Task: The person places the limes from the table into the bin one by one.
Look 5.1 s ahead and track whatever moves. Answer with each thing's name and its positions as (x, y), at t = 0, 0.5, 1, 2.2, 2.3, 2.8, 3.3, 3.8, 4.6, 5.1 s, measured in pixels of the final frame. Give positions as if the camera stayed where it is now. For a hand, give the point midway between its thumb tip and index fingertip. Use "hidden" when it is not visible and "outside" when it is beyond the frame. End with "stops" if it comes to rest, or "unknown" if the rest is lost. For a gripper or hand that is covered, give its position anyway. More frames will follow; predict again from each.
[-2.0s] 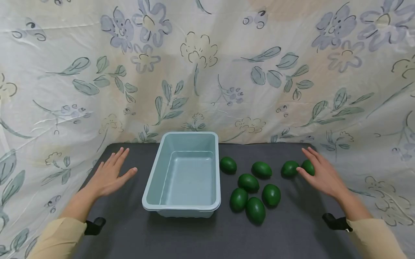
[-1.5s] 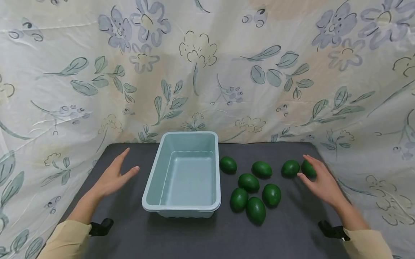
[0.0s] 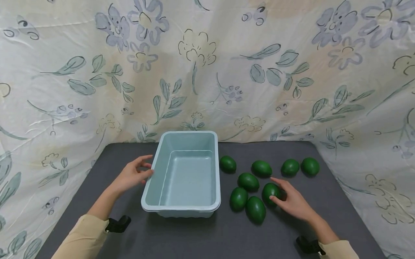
green lime: (271, 194) (271, 194) (271, 194) (268, 177) (266, 175) (257, 166) (248, 159) (237, 154) (212, 147) (195, 149)
right hand: (272, 189) (269, 190) (269, 191) (266, 174) (264, 172) (255, 164) (247, 156) (236, 151) (213, 145) (197, 145)

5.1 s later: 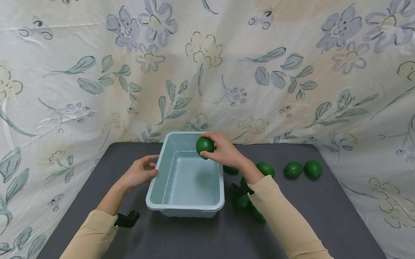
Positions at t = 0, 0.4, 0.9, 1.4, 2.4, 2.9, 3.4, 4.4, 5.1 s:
green lime: (205, 147) (197, 148) (188, 179) stops
right hand: (202, 145) (194, 147) (192, 145) (202, 144) (240, 150) (251, 165) (253, 177) stops

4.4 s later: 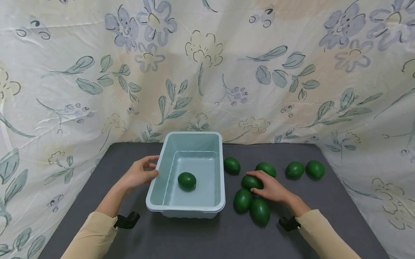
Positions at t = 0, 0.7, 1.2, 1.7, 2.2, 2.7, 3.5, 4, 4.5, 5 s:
green lime: (252, 183) (254, 180) (257, 174) (253, 165) (248, 154) (239, 147) (223, 142) (211, 142) (199, 145) (196, 145)
right hand: (251, 182) (252, 179) (254, 173) (251, 163) (245, 152) (237, 145) (222, 140) (210, 139) (198, 142) (194, 142)

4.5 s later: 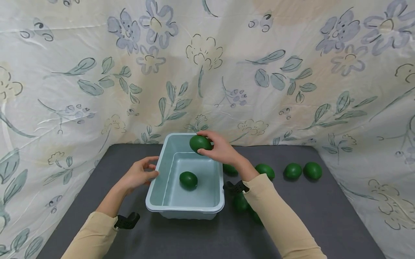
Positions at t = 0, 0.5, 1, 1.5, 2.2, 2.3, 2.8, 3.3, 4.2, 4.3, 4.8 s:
green lime: (200, 145) (197, 145) (204, 169) stops
right hand: (198, 143) (194, 143) (198, 141) (203, 141) (221, 146) (225, 148) (240, 161) (249, 177) (255, 204) (256, 206) (256, 210)

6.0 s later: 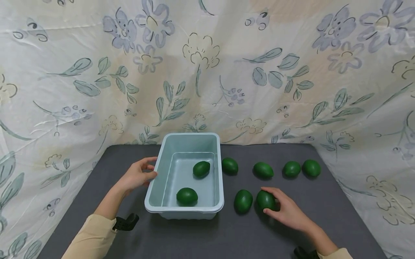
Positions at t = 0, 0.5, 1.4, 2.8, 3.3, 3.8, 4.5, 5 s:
green lime: (267, 202) (262, 191) (254, 172) (233, 152) (220, 144) (206, 142) (190, 146) (186, 148)
right hand: (264, 200) (261, 189) (252, 171) (231, 149) (217, 142) (203, 140) (187, 144) (182, 145)

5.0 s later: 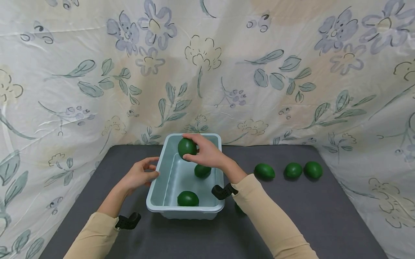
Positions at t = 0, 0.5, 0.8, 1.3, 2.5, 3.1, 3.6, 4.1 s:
green lime: (187, 149) (176, 193) stops
right hand: (184, 146) (190, 144) (198, 144) (218, 154) (240, 188) (241, 197) stops

